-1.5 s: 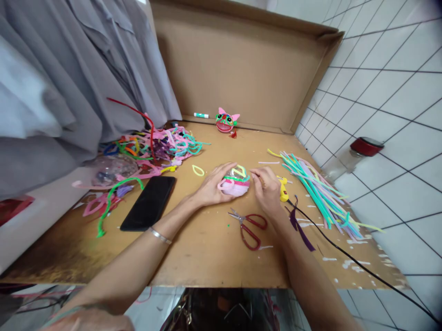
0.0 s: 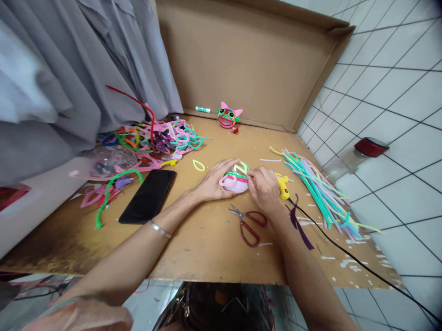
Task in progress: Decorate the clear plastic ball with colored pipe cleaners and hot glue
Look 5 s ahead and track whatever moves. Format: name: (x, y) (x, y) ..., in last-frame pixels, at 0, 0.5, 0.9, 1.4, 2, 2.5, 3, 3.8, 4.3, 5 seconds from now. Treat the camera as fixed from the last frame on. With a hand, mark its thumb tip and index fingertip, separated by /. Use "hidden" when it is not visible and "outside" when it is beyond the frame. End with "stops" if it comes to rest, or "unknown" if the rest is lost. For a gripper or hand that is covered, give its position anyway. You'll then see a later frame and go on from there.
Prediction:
right hand: (248, 176)/(246, 179) (249, 176)/(244, 180) (249, 177)/(244, 180) (248, 179)/(241, 179) (246, 181)/(239, 181) stops

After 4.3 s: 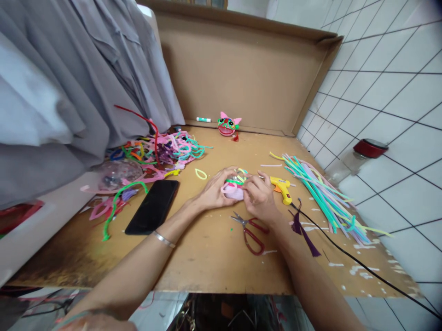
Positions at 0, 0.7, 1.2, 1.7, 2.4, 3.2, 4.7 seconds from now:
right hand: (248, 189)/(241, 192) (247, 190)/(240, 190) (246, 190)/(237, 178) stops

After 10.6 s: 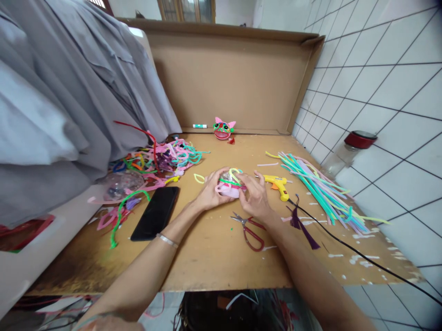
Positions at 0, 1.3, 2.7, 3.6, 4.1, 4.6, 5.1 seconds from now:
clear plastic ball decorated with pipe cleaners: (231, 184) (231, 184) (232, 190) (233, 196) stops
left hand: (235, 198)/(228, 171) (232, 193)/(224, 172) (231, 190)/(228, 182) (226, 205)/(232, 182) (222, 201)/(230, 182) stops
right hand: (242, 190)/(233, 176) (242, 190)/(235, 174) (255, 176)/(255, 166) (240, 193)/(241, 176) (238, 194)/(243, 177) (236, 193)/(243, 174) (236, 193)/(243, 172)

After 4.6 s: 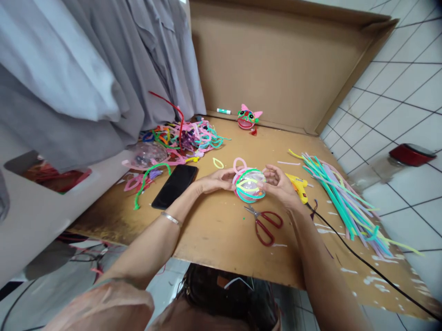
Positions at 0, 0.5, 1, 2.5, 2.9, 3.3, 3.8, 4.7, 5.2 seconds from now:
clear plastic ball decorated with pipe cleaners: (249, 185) (249, 185) (249, 181) (254, 176) (254, 176) (255, 176) (254, 180) stops
yellow pipe cleaner loop: (218, 163) (218, 163) (218, 163) (227, 158) (252, 170) (278, 160) (260, 176) (260, 183) (260, 183)
left hand: (237, 191)/(250, 173) (239, 189)/(250, 173) (236, 184)/(246, 167) (221, 153)/(217, 157) (243, 169)/(239, 170) (254, 174)/(251, 157) (258, 185)/(253, 164) (254, 186)/(257, 174) (254, 186)/(257, 176)
right hand: (256, 185)/(265, 167) (256, 185)/(265, 166) (254, 180)/(267, 163) (272, 173)/(267, 175) (262, 176)/(260, 173) (282, 168)/(283, 168) (267, 181)/(268, 178) stops

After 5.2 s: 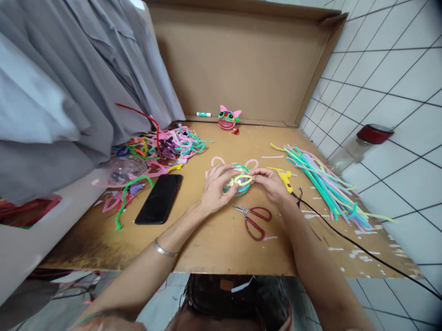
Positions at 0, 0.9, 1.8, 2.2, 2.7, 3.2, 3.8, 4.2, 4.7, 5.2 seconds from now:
right hand: (252, 178)/(249, 176) (249, 179)/(254, 175) (249, 180)/(258, 176) (248, 181)/(258, 179) (246, 182)/(254, 179) (245, 179)/(249, 181) (247, 185)/(251, 184) (247, 187)/(252, 185) (248, 184)/(256, 181) (248, 183)/(248, 182)

